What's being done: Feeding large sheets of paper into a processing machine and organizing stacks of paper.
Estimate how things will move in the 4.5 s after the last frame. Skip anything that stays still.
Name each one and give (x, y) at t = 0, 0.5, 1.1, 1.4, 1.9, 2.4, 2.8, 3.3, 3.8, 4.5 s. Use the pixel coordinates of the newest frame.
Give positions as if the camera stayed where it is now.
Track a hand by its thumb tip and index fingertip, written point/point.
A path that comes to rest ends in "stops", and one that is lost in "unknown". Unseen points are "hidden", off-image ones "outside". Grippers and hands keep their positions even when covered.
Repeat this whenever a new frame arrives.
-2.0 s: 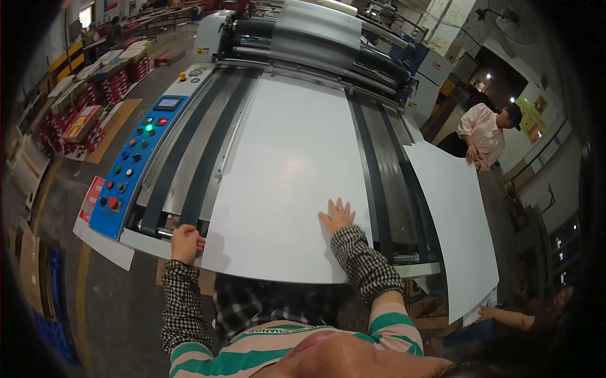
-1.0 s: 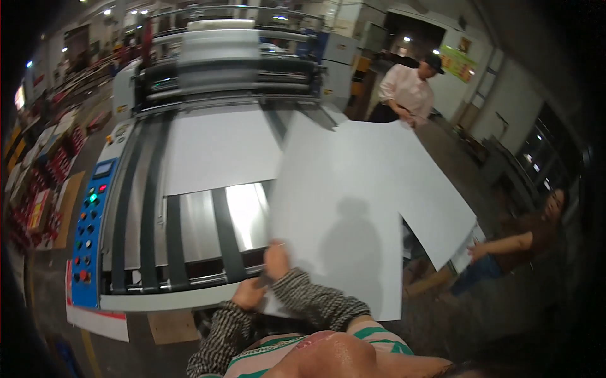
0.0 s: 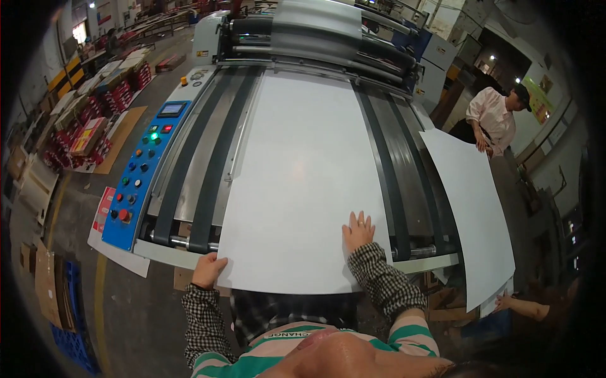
large white paper sheet: (303, 175) (398, 143) (398, 143) (398, 143) hidden hidden hidden hidden hidden hidden
large white paper sheet: (475, 208) (475, 208) (420, 224) (356, 221) (315, 200) (352, 133) (352, 133) (352, 133) (352, 133) hidden
large white paper sheet: hidden hidden (478, 207) (478, 207) (478, 207) (478, 207) (479, 207) (390, 226) (322, 216) (316, 96)
left hand: (225, 259)/(226, 257) (183, 240)/(183, 241) (315, 269)/(315, 262) (247, 262)/(250, 259) (231, 277)/(234, 275) (208, 227)/(210, 229) (231, 231)/(233, 234) (293, 268)/(295, 263) (237, 294)/(239, 287) (205, 230)/(208, 228)
right hand: (345, 227)/(354, 213) (435, 230)/(442, 225) (339, 235)/(337, 236) (366, 237)/(369, 234) (350, 237)/(358, 224) (374, 200)/(375, 196) (457, 261)/(462, 257) (332, 234)/(330, 234) unknown

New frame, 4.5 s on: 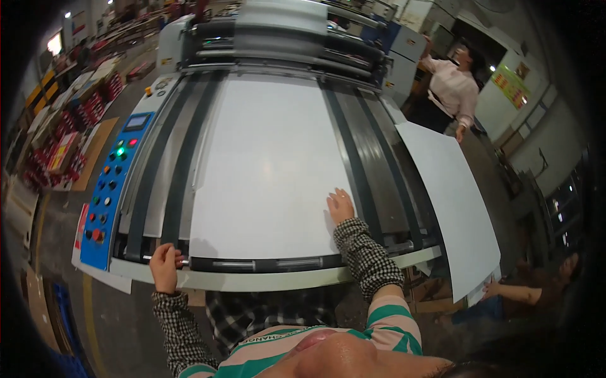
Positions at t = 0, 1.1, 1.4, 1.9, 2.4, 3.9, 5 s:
large white paper sheet: (454, 198) (303, 220) (275, 217) (272, 172) (283, 150) hidden hidden
large white paper sheet: hidden (455, 199) (455, 199) (455, 199) (459, 204) (252, 178) (267, 114)
large white paper sheet: hidden hidden hidden hidden hidden (454, 198) (386, 224)
left hand: (168, 248)/(171, 245) (228, 282)/(230, 274) (205, 301)/(208, 293) (177, 245)/(178, 242) (168, 243)/(170, 244) (196, 260)/(197, 257) (299, 270)/(295, 263)
right hand: (333, 199)/(334, 193) (325, 241)/(327, 237) (321, 257)/(328, 242) (308, 211)/(312, 199) (441, 254)/(444, 253) (311, 217)/(316, 202) (323, 237)/(326, 235)

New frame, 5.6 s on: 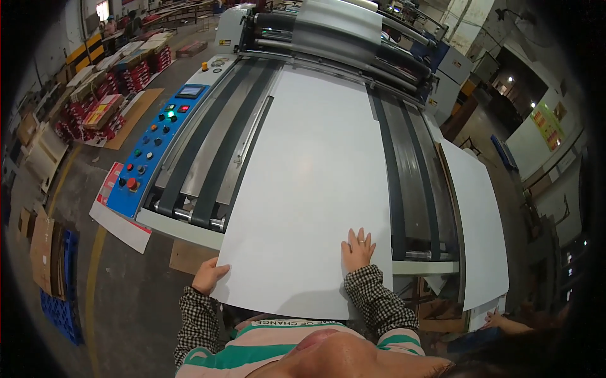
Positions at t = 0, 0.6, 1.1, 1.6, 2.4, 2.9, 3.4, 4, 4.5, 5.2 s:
large white paper sheet: (311, 194) (335, 115) (335, 115) (335, 115) hidden hidden hidden hidden hidden hidden
large white paper sheet: (479, 217) (479, 217) (474, 204) (365, 209) (304, 162) (326, 150) (326, 150) (326, 150) hidden hidden
large white paper sheet: hidden hidden hidden (482, 213) (482, 213) (482, 213) (446, 226) (325, 203) (307, 161) (324, 136)
left hand: (228, 265)/(231, 259) (208, 202)/(206, 203) (269, 209)/(267, 209) (277, 249)/(280, 242) (219, 234)/(221, 232) (193, 211)/(194, 213) (330, 249)/(330, 244) (236, 262)/(237, 255) (221, 236)/(223, 234) (178, 206)/(179, 209)
right hand: (345, 243)/(354, 231) (368, 199)/(369, 196) (446, 259)/(448, 257) (331, 226)/(330, 224) (340, 211)/(349, 200) (458, 244)/(463, 242) (381, 232)/(382, 229) (357, 242)/(365, 231) (341, 212)/(349, 199) (460, 268)/(467, 266)

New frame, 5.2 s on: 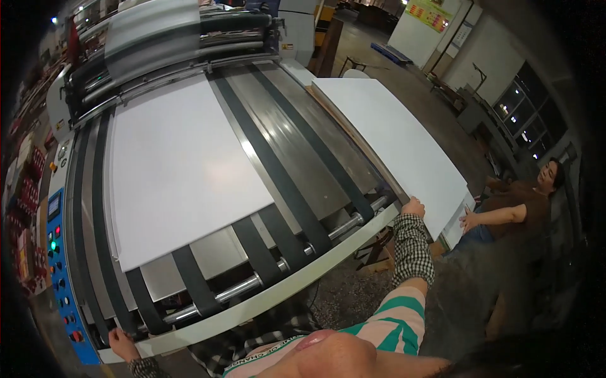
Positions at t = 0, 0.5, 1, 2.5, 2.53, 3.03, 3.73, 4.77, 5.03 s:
large white paper sheet: (402, 146) (285, 225) (178, 236) (137, 168) (141, 163) (140, 137) (140, 137) hidden hidden
large white paper sheet: hidden (392, 147) (392, 147) (392, 147) (392, 147) (383, 125) (264, 232) (107, 222) (128, 176)
left hand: (116, 328)/(119, 329) (83, 319)/(76, 318) (76, 314)/(75, 317) (204, 228)/(184, 214) (203, 223)/(183, 209) (223, 219)/(208, 209) (217, 283)/(217, 278) (145, 309)/(144, 308) (126, 313)/(127, 314)
right hand: (403, 204)/(410, 197) (226, 245)/(226, 243) (246, 244)/(256, 224) (294, 160)/(296, 157) (320, 155)/(322, 155) (396, 185)/(399, 183) (236, 219)/(236, 226) (220, 214)/(223, 198) (290, 176)/(290, 173)

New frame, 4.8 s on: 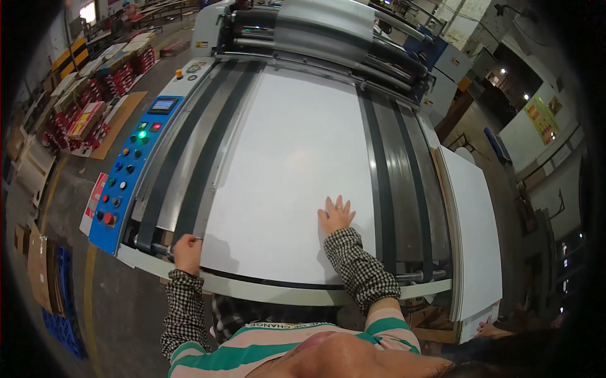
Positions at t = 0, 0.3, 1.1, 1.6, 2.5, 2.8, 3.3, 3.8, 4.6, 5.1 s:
large white paper sheet: (292, 165) (355, 150) (355, 150) (355, 150) hidden hidden hidden hidden hidden hidden
large white paper sheet: (475, 227) (475, 227) (462, 233) (362, 237) (280, 200) (289, 177) (353, 154) stops
large white paper sheet: hidden hidden hidden (475, 226) (475, 226) (475, 226) (475, 226) (476, 227) (317, 225) (287, 224)
left hand: (202, 244)/(199, 242) (178, 236)/(177, 236) (257, 247)/(253, 245) (255, 259)/(258, 255) (199, 280)/(202, 276) (193, 248)/(192, 246) (186, 247)/(182, 247) (226, 237)/(222, 234) (222, 265)/(225, 261) (201, 305)/(204, 300)
right hand: (321, 211)/(329, 199) (389, 214)/(390, 211) (414, 254)/(415, 253) (329, 232)/(330, 228) unknown

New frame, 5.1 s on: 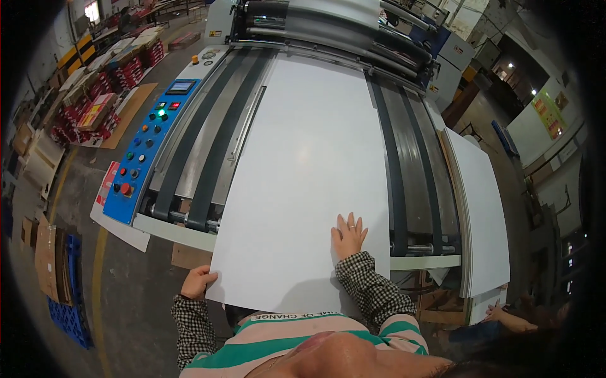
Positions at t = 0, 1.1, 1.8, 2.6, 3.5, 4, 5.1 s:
large white paper sheet: (308, 184) (327, 92) (327, 92) (327, 92) hidden hidden hidden
large white paper sheet: (481, 208) (488, 211) (419, 208) (315, 196) (307, 143) (313, 130) (313, 130)
large white paper sheet: hidden hidden (484, 208) (484, 208) (484, 208) (484, 208) (330, 191)
left hand: (216, 275)/(219, 270) (209, 207)/(207, 210) (329, 254)/(326, 246) (227, 270)/(231, 265) (204, 211)/(202, 211) (221, 212)/(215, 213) (249, 231)/(251, 227)

